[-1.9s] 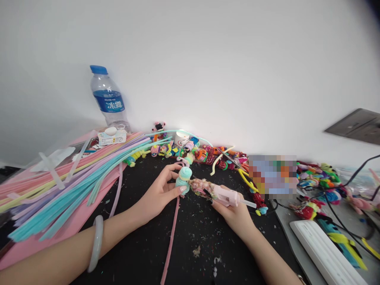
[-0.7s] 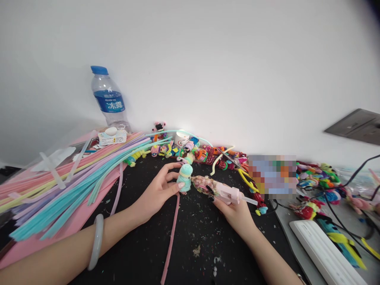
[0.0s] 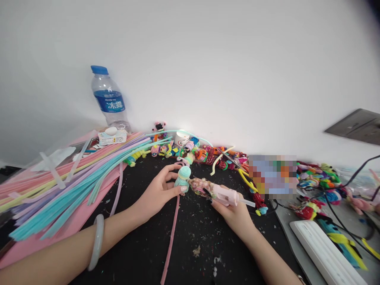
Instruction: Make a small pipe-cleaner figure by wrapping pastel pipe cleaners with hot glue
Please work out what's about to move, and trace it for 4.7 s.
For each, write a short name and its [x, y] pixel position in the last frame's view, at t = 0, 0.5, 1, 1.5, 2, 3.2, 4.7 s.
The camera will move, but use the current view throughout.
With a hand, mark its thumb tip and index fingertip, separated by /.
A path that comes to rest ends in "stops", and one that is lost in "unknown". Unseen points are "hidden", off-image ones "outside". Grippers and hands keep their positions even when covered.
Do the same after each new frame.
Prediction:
left hand: [187, 186]/[183, 168] [186, 183]/[183, 167] [188, 189]/[181, 180] [187, 187]/[179, 180] [186, 185]/[180, 180] [185, 185]/[186, 173] [188, 191]/[181, 181]

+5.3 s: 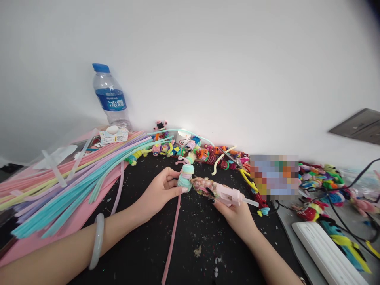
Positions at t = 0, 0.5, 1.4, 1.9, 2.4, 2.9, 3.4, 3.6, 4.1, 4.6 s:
pink hot glue gun: [220, 192] [221, 191] [222, 191] [218, 193] [220, 194] [220, 193] [216, 194] [214, 195] [212, 199] [212, 199]
left hand: [189, 187]/[181, 179] [187, 186]/[182, 179] [188, 188]/[178, 179] [184, 187]/[174, 179] [187, 186]/[179, 179] [185, 185]/[177, 178] [182, 184]/[174, 178] stops
right hand: [213, 198]/[211, 198] [214, 197]/[212, 197] [215, 197]/[213, 197] [212, 200]/[216, 204] [213, 199]/[214, 201] [214, 198]/[213, 200] [210, 200]/[215, 207] [209, 201]/[211, 203] stops

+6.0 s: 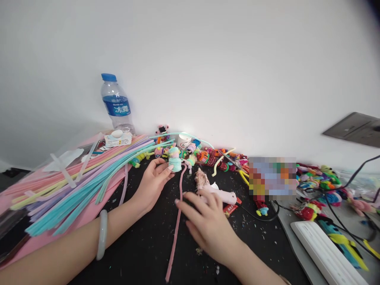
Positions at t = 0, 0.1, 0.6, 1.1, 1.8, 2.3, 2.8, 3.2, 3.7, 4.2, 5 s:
mint-green pipe-cleaner figure: [175, 159] [174, 159] [185, 168] [189, 190] [194, 183] [198, 189] [199, 192] [198, 186] [198, 187] [195, 181] [198, 183]
pink pipe cleaner with hooked end: [178, 222] [177, 223] [179, 221] [163, 215] [230, 243] [238, 226] [216, 193] [218, 190] [206, 199] [209, 198] [204, 198]
left hand: [174, 166]/[168, 162] [173, 165]/[167, 161] [179, 174]/[180, 166] [182, 189]/[195, 178] [188, 185]/[190, 178] [195, 194]/[191, 183] [196, 196]/[192, 185] [193, 195]/[189, 183] [195, 193]/[193, 183] [191, 187]/[189, 190] [197, 196]/[198, 197]
right hand: [192, 217]/[179, 205] [181, 228]/[174, 220] [182, 241]/[170, 244] [209, 197]/[203, 210] [225, 206]/[228, 217] [222, 190]/[216, 198] [218, 207]/[213, 210] [223, 200]/[218, 203] [216, 209]/[203, 206] [215, 213]/[204, 210] [208, 209]/[199, 207]

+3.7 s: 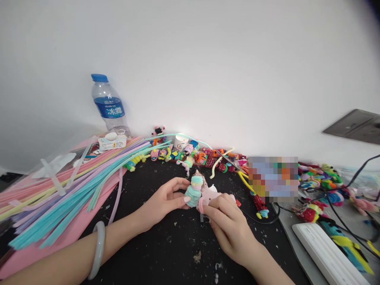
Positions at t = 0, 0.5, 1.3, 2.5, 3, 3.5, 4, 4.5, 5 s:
mint-green pipe-cleaner figure: [194, 192] [191, 185] [194, 187] [197, 205] [196, 207] [197, 210] [196, 211] [195, 200] [196, 201]
pink pipe cleaner with hooked end: [202, 205] [205, 204] [200, 204] [197, 216] [200, 217] [202, 220] [200, 221] [197, 207] [201, 205]
left hand: [191, 197]/[190, 187] [187, 191]/[186, 195] [193, 201]/[194, 202] [190, 198]/[187, 220] [193, 203]/[185, 221] [193, 210]/[181, 224] [193, 213]/[177, 221] [195, 211]/[178, 202] [194, 208]/[194, 196]
right hand: [213, 215]/[199, 211] [212, 219]/[201, 216] [205, 214]/[196, 213] [202, 220]/[203, 230] [203, 215]/[214, 227] [207, 213]/[220, 223] [206, 212]/[217, 224] [206, 208]/[208, 215] [208, 203]/[210, 214]

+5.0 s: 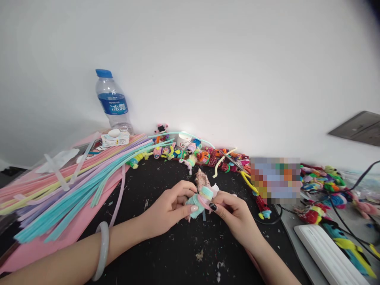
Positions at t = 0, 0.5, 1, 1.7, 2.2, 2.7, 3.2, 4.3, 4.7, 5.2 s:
mint-green pipe-cleaner figure: [199, 200] [198, 200] [198, 200] [200, 200] [200, 202] [196, 195] [195, 209] [196, 210] [195, 201] [198, 197]
pink pipe cleaner with hooked end: [204, 204] [203, 204] [202, 204] [201, 206] [200, 211] [207, 207] [245, 253] [202, 213] [197, 208] [198, 204]
left hand: [197, 207]/[198, 195] [194, 207]/[197, 198] [195, 206]/[199, 199] [196, 207]/[194, 192] [196, 202]/[200, 193] [191, 192]/[193, 189] [192, 203]/[197, 203] [196, 214]/[198, 205] [193, 203]/[194, 197] [198, 198]/[197, 191]
right hand: [211, 202]/[213, 213] [210, 201]/[212, 213] [209, 203]/[212, 214] [210, 203]/[210, 213] [209, 204]/[208, 214] [208, 208]/[204, 209] [209, 208]/[212, 215] [211, 210]/[211, 221] [203, 221]/[194, 221] [205, 215]/[192, 211]

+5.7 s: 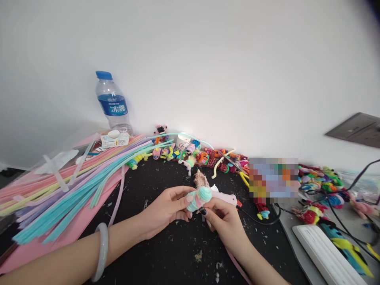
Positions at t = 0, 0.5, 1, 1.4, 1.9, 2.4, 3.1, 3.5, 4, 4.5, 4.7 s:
mint-green pipe-cleaner figure: [199, 199] [200, 197] [198, 197] [196, 199] [196, 198] [196, 197] [198, 196] [198, 198] [200, 204] [185, 179] [184, 177]
pink pipe cleaner with hooked end: [230, 255] [230, 250] [233, 248] [233, 250] [231, 255] [232, 257] [232, 261] [232, 253] [208, 250] [189, 236] [189, 235]
left hand: [196, 196]/[199, 193] [196, 197]/[200, 190] [196, 200]/[199, 195] [196, 201]/[193, 199] [197, 203]/[190, 197] [197, 202]/[191, 196] [198, 203]/[197, 191] [198, 204]/[198, 196] [197, 209]/[202, 198] [186, 182]/[189, 173] [184, 179]/[187, 172]
right hand: [202, 208]/[203, 216] [203, 207]/[204, 212] [205, 205]/[205, 210] [203, 207]/[203, 210] [201, 207]/[200, 212] [202, 206]/[198, 212] [203, 204]/[204, 217] [201, 205]/[205, 215] [203, 210]/[211, 223] [226, 198]/[217, 188] [225, 197]/[217, 187]

